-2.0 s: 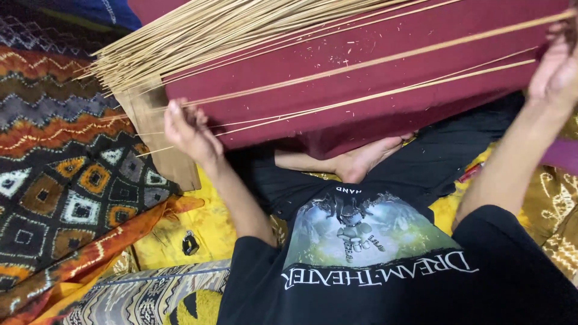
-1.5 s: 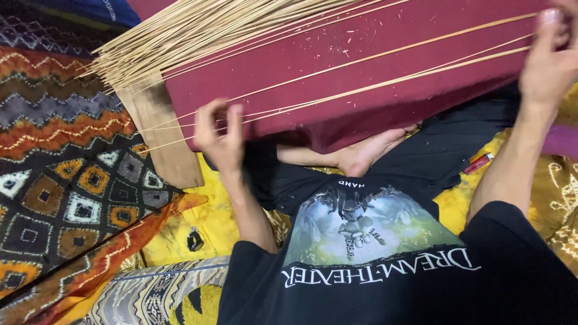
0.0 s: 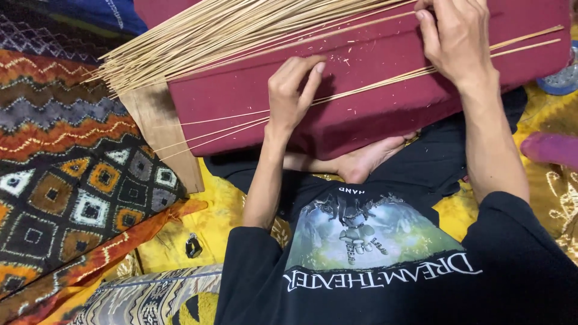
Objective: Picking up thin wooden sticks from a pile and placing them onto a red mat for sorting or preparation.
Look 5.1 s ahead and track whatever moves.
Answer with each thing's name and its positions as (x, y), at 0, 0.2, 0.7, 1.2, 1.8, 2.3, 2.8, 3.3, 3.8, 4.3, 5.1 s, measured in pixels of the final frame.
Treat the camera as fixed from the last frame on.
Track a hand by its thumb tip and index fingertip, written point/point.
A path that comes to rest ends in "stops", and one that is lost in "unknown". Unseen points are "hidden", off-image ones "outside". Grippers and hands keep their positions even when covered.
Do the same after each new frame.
thin pale wooden stick: (303, 43) (256, 51) (179, 72) (202, 52) (231, 22) (224, 31) (204, 40) (208, 39) (190, 51) (189, 56) (202, 54)
left hand: (321, 66)/(324, 60) (326, 41)/(329, 31) (313, 28)/(314, 18) outside outside outside outside (309, 1)/outside (306, 6)/outside (312, 8)/outside (314, 8)/outside
right hand: (421, 13)/(422, 10) (380, 14)/(377, 6) (360, 20)/(364, 13) outside outside outside outside outside outside outside outside

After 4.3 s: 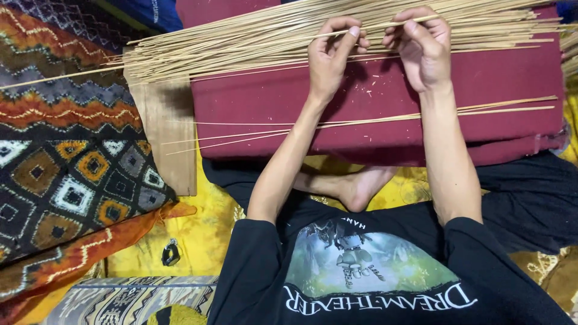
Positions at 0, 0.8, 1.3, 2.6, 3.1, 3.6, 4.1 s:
thin pale wooden stick: (226, 51) (241, 52) (251, 37) (254, 44) (257, 42) (259, 40) (254, 54)
left hand: (357, 32)/(359, 23) (358, 33)/(362, 24) (361, 29)/(363, 17) (357, 37)/(361, 24) (366, 34)/(364, 20) (364, 35)/(362, 26) (340, 24)/(353, 29)
right hand: (407, 23)/(401, 17) (406, 28)/(407, 17) (407, 22)/(406, 12) (399, 21)/(396, 14) (402, 24)/(400, 16) (393, 32)/(392, 24) (387, 34)/(385, 25)

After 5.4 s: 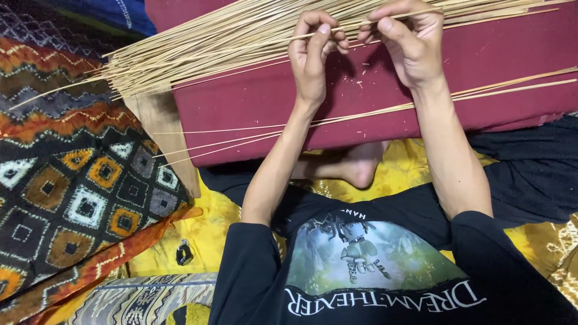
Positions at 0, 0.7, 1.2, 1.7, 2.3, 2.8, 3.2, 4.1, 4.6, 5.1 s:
thin pale wooden stick: (226, 51) (231, 51) (228, 46) (229, 50) (229, 55) (231, 59) (194, 78) (218, 77) (215, 79) (213, 80)
left hand: (327, 28)/(334, 22) (347, 35)/(339, 18) (345, 36)/(331, 16) (344, 36)/(339, 27) (327, 24)/(330, 19) (352, 29)/(360, 22) (353, 34)/(359, 26) (338, 37)/(342, 28) (344, 42)/(348, 32) (337, 39)/(341, 30)
right hand: (381, 25)/(377, 14) (380, 24)/(376, 14) (375, 29)/(373, 19) (372, 31)/(371, 21) (390, 18)/(388, 10) (371, 28)/(377, 16) (374, 18)/(381, 18) (361, 35)/(364, 19) (368, 35)/(368, 27) (359, 35)/(362, 23)

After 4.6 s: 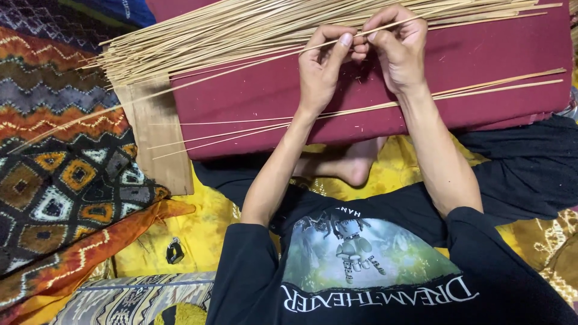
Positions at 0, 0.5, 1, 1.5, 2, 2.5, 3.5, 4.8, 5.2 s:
thin pale wooden stick: (217, 75) (215, 75) (224, 78) (230, 66) (238, 64) (248, 68) (269, 59) (287, 47) (324, 50)
left hand: (348, 41)/(352, 31) (341, 37)/(346, 29) (344, 40)/(346, 28) (341, 38)/(342, 32) (342, 39)/(343, 32) (338, 39)/(340, 29) (340, 42)/(340, 32) (334, 45)/(334, 35) (307, 58)/(305, 49)
right hand: (371, 36)/(372, 27) (363, 35)/(366, 23) (368, 33)/(368, 23) (361, 36)/(364, 26) (367, 35)/(366, 27) (394, 17)/(385, 21) (392, 26)/(391, 19) (411, 33)/(415, 24) (417, 28)/(421, 19)

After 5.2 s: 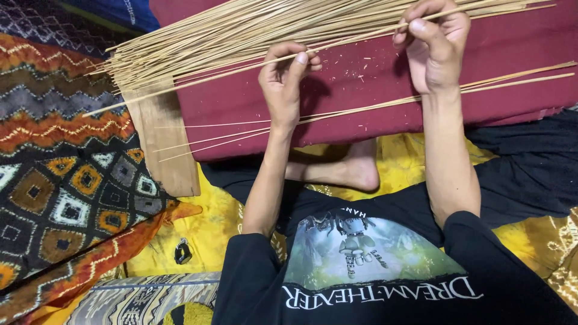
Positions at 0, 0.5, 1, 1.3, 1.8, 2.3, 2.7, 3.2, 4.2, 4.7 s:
thin pale wooden stick: (321, 48) (348, 46) (376, 50) (397, 57) (418, 43) (450, 35) (451, 44) (451, 40) (438, 53) (440, 40)
left hand: (303, 57)/(301, 47) (298, 63)/(295, 55) (301, 71)/(300, 64) (320, 77)/(318, 68) (254, 77)/(251, 71) (304, 79)/(303, 68) (329, 69)/(329, 60) (325, 68)/(329, 57) (312, 67)/(320, 65) (316, 67)/(321, 57)
right hand: (413, 24)/(417, 14) (401, 35)/(404, 27) (380, 51)/(381, 44) (350, 71)/(350, 63) (384, 56)/(384, 46) (356, 64)/(356, 56) (350, 65)/(351, 57) (352, 62)/(353, 54) (343, 68)/(342, 62) (353, 58)/(352, 51)

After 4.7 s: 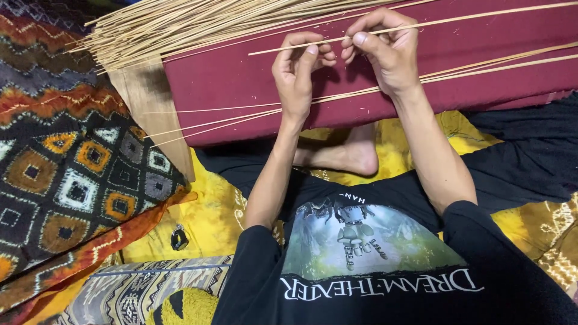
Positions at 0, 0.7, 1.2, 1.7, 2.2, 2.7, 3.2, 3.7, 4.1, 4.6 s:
thin pale wooden stick: (452, 19) (443, 25) (446, 25) (444, 26) (444, 25) (443, 27) (442, 27) (440, 33) stops
left hand: (314, 48)/(319, 36) (307, 48)/(312, 43) (302, 45)/(317, 43) (315, 50)/(318, 42) (316, 51)/(317, 48) (318, 50)/(317, 43) (318, 50)/(316, 37) (318, 50)/(317, 41) (323, 51)/(322, 41) (321, 51)/(321, 43)
right hand: (355, 39)/(353, 30) (345, 48)/(347, 40) (347, 46)/(349, 37) (349, 44)/(350, 36) (346, 45)/(348, 37) (347, 44)/(348, 37) (346, 43)/(349, 35) (341, 47)/(342, 41) stops

